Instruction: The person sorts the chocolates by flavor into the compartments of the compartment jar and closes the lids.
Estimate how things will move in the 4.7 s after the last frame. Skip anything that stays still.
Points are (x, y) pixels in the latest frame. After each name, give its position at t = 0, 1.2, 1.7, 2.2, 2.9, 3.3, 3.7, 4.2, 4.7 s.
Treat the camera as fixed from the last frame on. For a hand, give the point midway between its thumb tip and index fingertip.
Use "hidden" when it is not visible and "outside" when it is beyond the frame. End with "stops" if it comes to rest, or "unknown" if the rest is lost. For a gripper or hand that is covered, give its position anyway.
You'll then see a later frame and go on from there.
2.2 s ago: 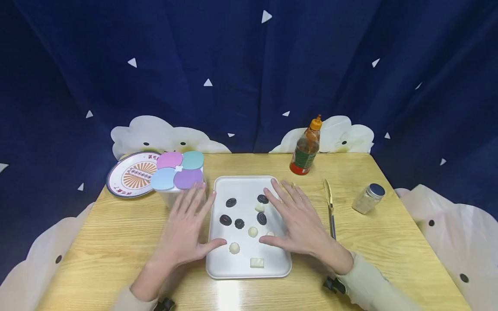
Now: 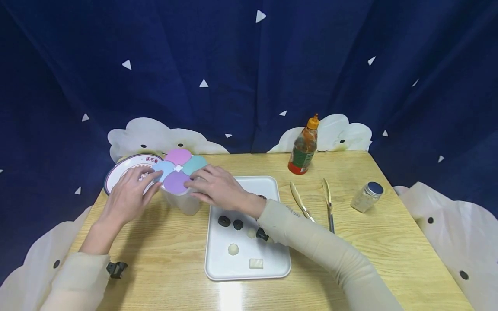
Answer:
left hand: (163, 179) (171, 185) (171, 184) (170, 184) (167, 171) stops
right hand: (190, 189) (183, 187) (183, 185) (186, 184) (188, 171) (189, 165) (192, 165) (240, 175) (295, 195)

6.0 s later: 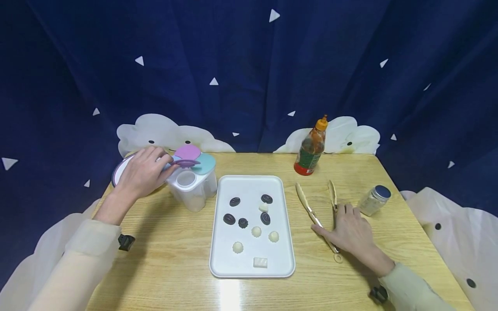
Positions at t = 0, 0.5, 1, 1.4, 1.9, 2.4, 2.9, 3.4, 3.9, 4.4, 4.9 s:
metal tongs: (324, 214) (327, 213) (326, 214) (326, 209) (325, 201) (319, 204) (308, 205) (301, 206) (296, 204) (289, 199) (260, 188)
oval dark chocolate: (267, 199) (267, 199) (267, 199) (267, 199) (267, 199) (267, 199) (267, 199) (267, 199) (265, 194) (253, 188) (218, 178)
right hand: (329, 220) (334, 218) (333, 222) (336, 217) (336, 207) (329, 207) (318, 209) (312, 209) (308, 208) (301, 202) (272, 192)

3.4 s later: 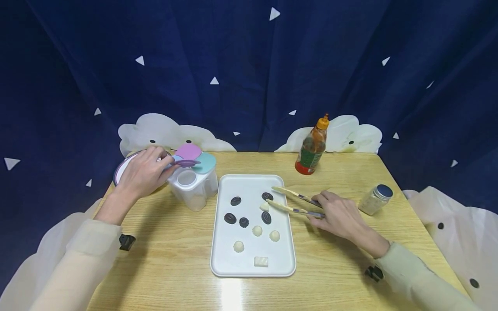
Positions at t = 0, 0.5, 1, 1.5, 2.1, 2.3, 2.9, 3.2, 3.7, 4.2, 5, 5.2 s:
metal tongs: (301, 206) (296, 204) (288, 198) (257, 187) (227, 179) (224, 178) (227, 179) (242, 181) (260, 193) (264, 200) stops
oval dark chocolate: (267, 197) (266, 193) (254, 187) (218, 178) (190, 174) (187, 175) (197, 197) (197, 197) hidden hidden hidden hidden
right hand: (313, 209) (309, 207) (302, 202) (273, 191) (244, 181) (242, 180) (245, 181) (258, 184) (274, 195) (277, 202) stops

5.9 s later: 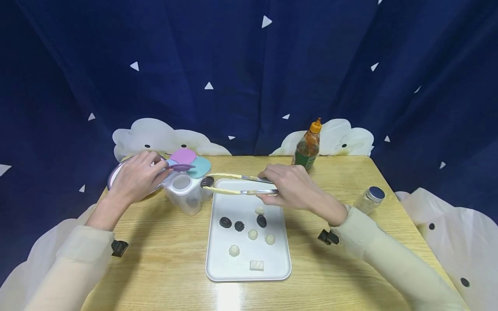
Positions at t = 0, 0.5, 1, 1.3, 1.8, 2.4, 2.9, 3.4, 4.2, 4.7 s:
metal tongs: (244, 185) (221, 179) (216, 179) (218, 180) (245, 186) (279, 208) (296, 224) (294, 227) (288, 225) (286, 222)
oval dark chocolate: (207, 181) (187, 178) (181, 178) hidden hidden hidden hidden hidden hidden hidden
right hand: (261, 187) (239, 182) (233, 181) (235, 182) (262, 189) (296, 212) (312, 229) (308, 231) (302, 228) (301, 224)

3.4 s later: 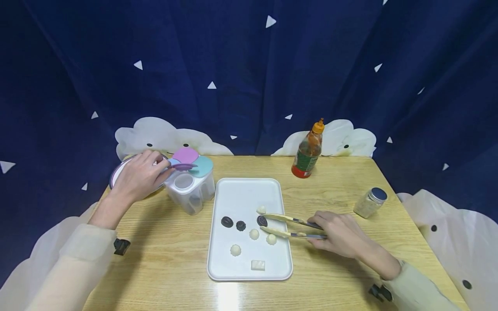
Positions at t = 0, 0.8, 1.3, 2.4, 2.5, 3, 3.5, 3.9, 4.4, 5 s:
metal tongs: (296, 227) (290, 225) (288, 222) (231, 180) (227, 179) (220, 179) (236, 181) (259, 198) (268, 215) (268, 214)
oval dark chocolate: (262, 221) (258, 220) (255, 217) (194, 176) (190, 176) (184, 177) hidden hidden hidden hidden
right hand: (310, 231) (304, 228) (303, 224) (248, 183) (244, 182) (237, 181) (253, 184) (275, 200) (283, 217) (283, 215)

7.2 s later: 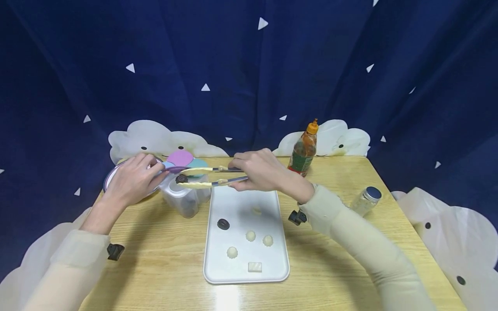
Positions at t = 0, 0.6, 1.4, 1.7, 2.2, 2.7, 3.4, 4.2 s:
metal tongs: (215, 176) (216, 179) (246, 207) (248, 217) (250, 220) (250, 220) (238, 192) (213, 180)
oval dark chocolate: (223, 225) (223, 225) (223, 225) (223, 225) (223, 224) (223, 222) (204, 192) (179, 180)
right hand: (233, 177) (235, 179) (262, 207) (264, 217) (265, 221) (266, 221) (255, 195) (230, 182)

